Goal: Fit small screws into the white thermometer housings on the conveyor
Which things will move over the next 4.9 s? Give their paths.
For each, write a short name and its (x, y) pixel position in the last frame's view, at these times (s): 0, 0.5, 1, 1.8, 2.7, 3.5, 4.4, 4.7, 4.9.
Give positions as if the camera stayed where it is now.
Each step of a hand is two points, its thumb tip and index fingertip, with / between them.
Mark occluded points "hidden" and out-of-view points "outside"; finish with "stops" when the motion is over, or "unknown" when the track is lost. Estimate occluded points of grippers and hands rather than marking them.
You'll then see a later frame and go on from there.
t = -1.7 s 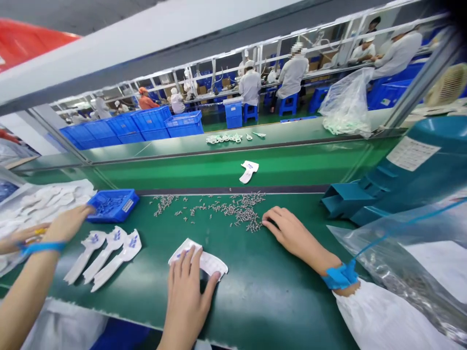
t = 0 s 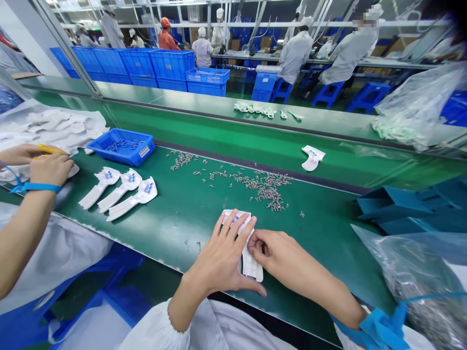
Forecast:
small metal screw: hidden hidden hidden (283, 202) (288, 203) (291, 204) (305, 198) stops
right hand: (254, 247)/(255, 255) (256, 242)/(255, 247) (303, 217)/(300, 215) (288, 201)/(284, 202) (289, 200)/(290, 198) (293, 200)/(296, 196) (309, 198)/(326, 196) (311, 197)/(328, 195) (308, 199)/(323, 196)

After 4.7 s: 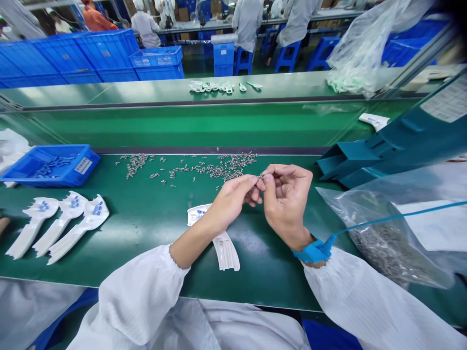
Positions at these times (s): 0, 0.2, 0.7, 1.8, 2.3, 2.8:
left hand: (260, 178)/(261, 194) (267, 183)/(260, 191) (261, 179)/(262, 194) (256, 176)/(258, 193) (246, 188)/(245, 188) (238, 201)/(236, 204)
right hand: (265, 178)/(279, 173) (262, 181)/(274, 176) (263, 182)/(278, 181) (264, 176)/(281, 175) (271, 182)/(263, 182) (240, 200)/(240, 201)

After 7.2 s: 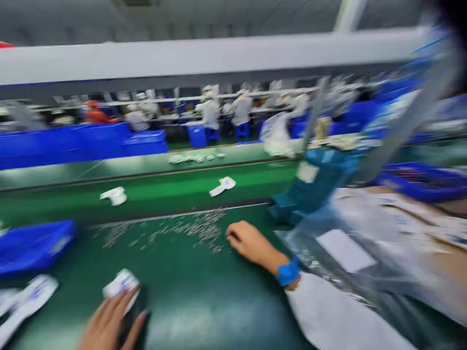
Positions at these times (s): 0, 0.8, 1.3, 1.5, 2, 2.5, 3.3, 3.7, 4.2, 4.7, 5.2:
white thermometer housing: (121, 290) (196, 308) (196, 306) (197, 306) (198, 302) (199, 303) (198, 304) (200, 300) (198, 303) (199, 302) (187, 325)
left hand: (149, 303)/(147, 282) (227, 345)/(193, 281) (228, 338)/(195, 279) (227, 336)/(195, 279) (227, 332)/(196, 280) (219, 331)/(197, 278) (225, 331)/(195, 280) (212, 336)/(195, 281) (220, 331)/(194, 280) (210, 337)/(195, 280) (194, 328)/(189, 301)
right hand: (230, 239)/(228, 241) (208, 296)/(215, 300) (201, 323)/(209, 327) (200, 313)/(209, 318) (204, 306)/(206, 308) (206, 325)/(204, 334) (201, 317)/(210, 327) (205, 326)/(205, 332) (207, 318)/(213, 328) (206, 330)/(211, 343) (197, 315)/(201, 320)

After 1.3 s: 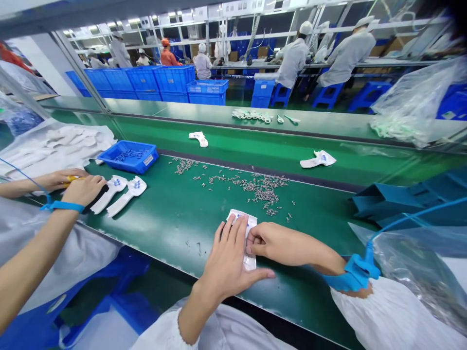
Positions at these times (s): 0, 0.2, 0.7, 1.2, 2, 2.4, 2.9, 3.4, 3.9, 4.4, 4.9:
left hand: (272, 272)/(250, 219) (272, 271)/(250, 220) (272, 269)/(250, 220) (263, 264)/(251, 220) (270, 267)/(249, 220) (255, 263)/(248, 221) (264, 264)/(249, 220) (253, 263)/(248, 220) (251, 251)/(253, 232) (246, 244)/(249, 242) (276, 280)/(253, 221)
right hand: (251, 251)/(259, 257) (249, 244)/(258, 251) (254, 242)/(254, 243) (254, 254)/(249, 259) (252, 247)/(256, 257) (252, 254)/(249, 258) (256, 250)/(260, 259) (252, 257)/(255, 267) (254, 245)/(254, 249) (244, 243)/(248, 236) (252, 247)/(248, 241)

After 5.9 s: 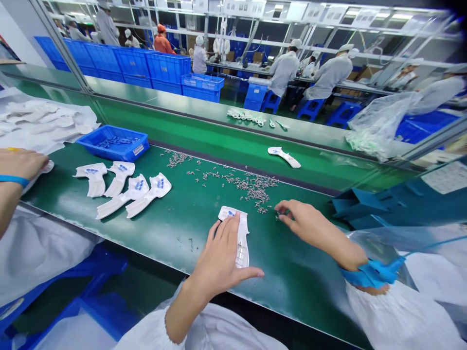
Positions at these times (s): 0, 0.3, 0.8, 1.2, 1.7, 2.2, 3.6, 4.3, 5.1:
white thermometer housing: (239, 236) (241, 236) (241, 237) (241, 237) (240, 235) (241, 236) (354, 150) (302, 136) (314, 153)
white thermometer housing: (150, 194) (150, 194) (150, 194) (150, 194) (150, 194) (150, 194) (150, 194) (150, 194) (202, 212)
white thermometer housing: (125, 196) (125, 196) (125, 196) (125, 196) (125, 196) (125, 196) (125, 196) (125, 196) (176, 210)
left hand: (266, 281)/(244, 215) (265, 277)/(243, 214) (266, 280)/(244, 216) (268, 279)/(245, 216) (266, 277)/(244, 215) (263, 273)/(243, 215) (258, 172)/(248, 130) (263, 154)/(259, 139) (198, 228)/(193, 216)
right hand: (280, 216)/(273, 212) (285, 217)/(281, 218) (244, 240)/(249, 251) (244, 244)/(251, 248) (244, 243)/(250, 245) (245, 244)/(257, 248) (282, 197)/(278, 197) (286, 202)/(277, 205) (276, 208)/(273, 209)

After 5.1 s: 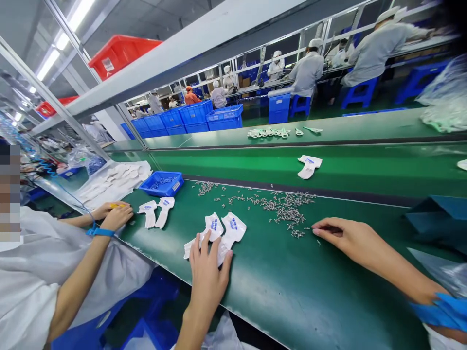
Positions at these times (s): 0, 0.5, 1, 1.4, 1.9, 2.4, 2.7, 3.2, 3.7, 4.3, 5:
white thermometer housing: (229, 236) (254, 255) (253, 254) (254, 251) (259, 256) (258, 256) (258, 257) (260, 256) (255, 250) (262, 245) (286, 151)
left hand: (226, 254)/(222, 241) (294, 308)/(255, 232) (292, 306)/(253, 231) (288, 299)/(253, 232) (288, 299)/(259, 235) (288, 300)/(260, 236) (286, 294)/(261, 236) (287, 294)/(262, 237) (280, 263)/(261, 230) (277, 252)/(262, 221) (299, 149)/(285, 134)
right hand: (314, 230)/(313, 231) (264, 267)/(270, 277) (258, 255)/(261, 255) (298, 237)/(296, 238) (299, 246)/(295, 251) (263, 262)/(272, 270) (271, 262)/(276, 268) (267, 265)/(275, 261) (314, 213)/(319, 221) (322, 212)/(326, 221) (321, 217)/(315, 210)

